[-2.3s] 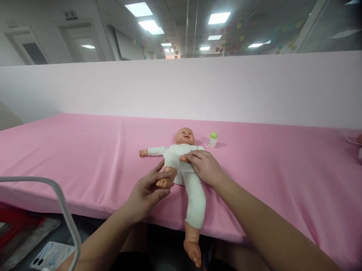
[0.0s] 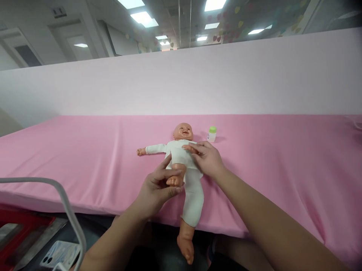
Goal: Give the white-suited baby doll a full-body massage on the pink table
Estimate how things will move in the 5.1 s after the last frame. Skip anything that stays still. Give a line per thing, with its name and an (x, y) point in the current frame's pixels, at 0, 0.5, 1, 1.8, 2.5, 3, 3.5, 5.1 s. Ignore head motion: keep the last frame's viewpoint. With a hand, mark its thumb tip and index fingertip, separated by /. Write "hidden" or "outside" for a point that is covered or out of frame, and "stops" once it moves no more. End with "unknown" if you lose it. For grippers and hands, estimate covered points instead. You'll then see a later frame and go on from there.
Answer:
left hand: (182, 191)/(180, 173) (161, 259)/(163, 239) (158, 251)/(159, 228) (174, 203)/(177, 188) (157, 253)/(160, 232) (154, 236)/(159, 215) (175, 183)/(175, 165) (168, 204)/(170, 182)

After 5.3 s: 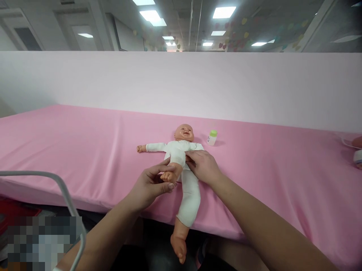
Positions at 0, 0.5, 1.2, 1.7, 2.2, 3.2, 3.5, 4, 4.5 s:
white-suited baby doll: (183, 160) (183, 159) (183, 160) (183, 159) (183, 160) (183, 160) (183, 160) (180, 162) (174, 163)
left hand: (175, 187)/(175, 169) (152, 241)/(155, 213) (160, 225)/(162, 199) (178, 189)/(179, 172) (153, 248)/(156, 219) (178, 186)/(176, 169) (173, 201)/(173, 182) (155, 242)/(158, 225) (143, 229)/(151, 213)
right hand: (189, 160)/(184, 157) (218, 141)/(224, 136) (203, 146)/(206, 135) (187, 158)/(181, 156) (223, 142)/(230, 140) (190, 156)/(183, 153) (196, 151)/(193, 145) (220, 148)/(224, 149) (228, 159)/(231, 153)

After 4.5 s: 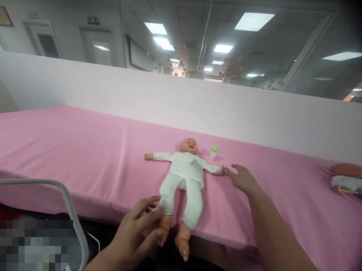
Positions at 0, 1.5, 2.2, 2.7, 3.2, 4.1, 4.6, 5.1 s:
left hand: (157, 228)/(165, 213) (162, 153)/(159, 147) (188, 160)/(194, 158) (166, 141)/(167, 142) (158, 142)/(161, 145) (187, 159)/(191, 152) (167, 142)/(169, 144) unknown
right hand: (228, 173)/(231, 168) (212, 236)/(216, 209) (198, 168)/(200, 159) (206, 184)/(209, 171) (200, 247)/(202, 226) (197, 173)/(198, 165) (201, 211)/(202, 195) (193, 246)/(194, 226)

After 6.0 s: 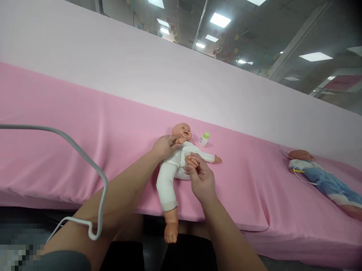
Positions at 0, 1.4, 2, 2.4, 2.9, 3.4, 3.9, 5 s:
left hand: (181, 145)/(182, 140) (180, 146)/(184, 139) (176, 140)/(178, 135) (149, 126)/(151, 131) (170, 133)/(169, 133) (182, 149)/(185, 144) (163, 130)/(160, 133) (181, 146)/(181, 142)
right hand: (188, 166)/(188, 157) (200, 194)/(199, 180) (195, 175)/(195, 165) (204, 229)/(203, 211) (202, 219)/(203, 202) (197, 166)/(200, 155) (206, 221)/(202, 204) (200, 158)/(197, 154)

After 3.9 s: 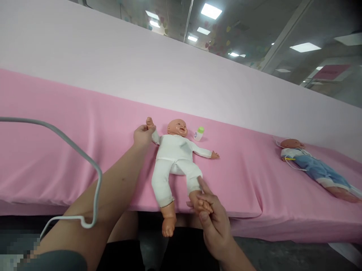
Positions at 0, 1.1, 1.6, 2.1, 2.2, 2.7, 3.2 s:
left hand: (156, 126)/(153, 130) (176, 142)/(175, 138) (158, 129)/(156, 131) unknown
right hand: (201, 213)/(197, 197) (194, 153)/(191, 148) (207, 206)/(202, 193) (200, 212)/(196, 197) (202, 202)/(198, 188) (195, 158)/(193, 151) (197, 218)/(197, 201)

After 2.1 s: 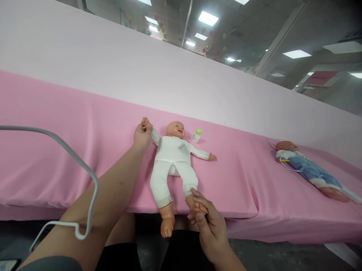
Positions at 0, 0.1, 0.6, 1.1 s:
right hand: (198, 212)/(194, 198) (200, 202)/(196, 189) (193, 159)/(191, 153) (195, 218)/(195, 202)

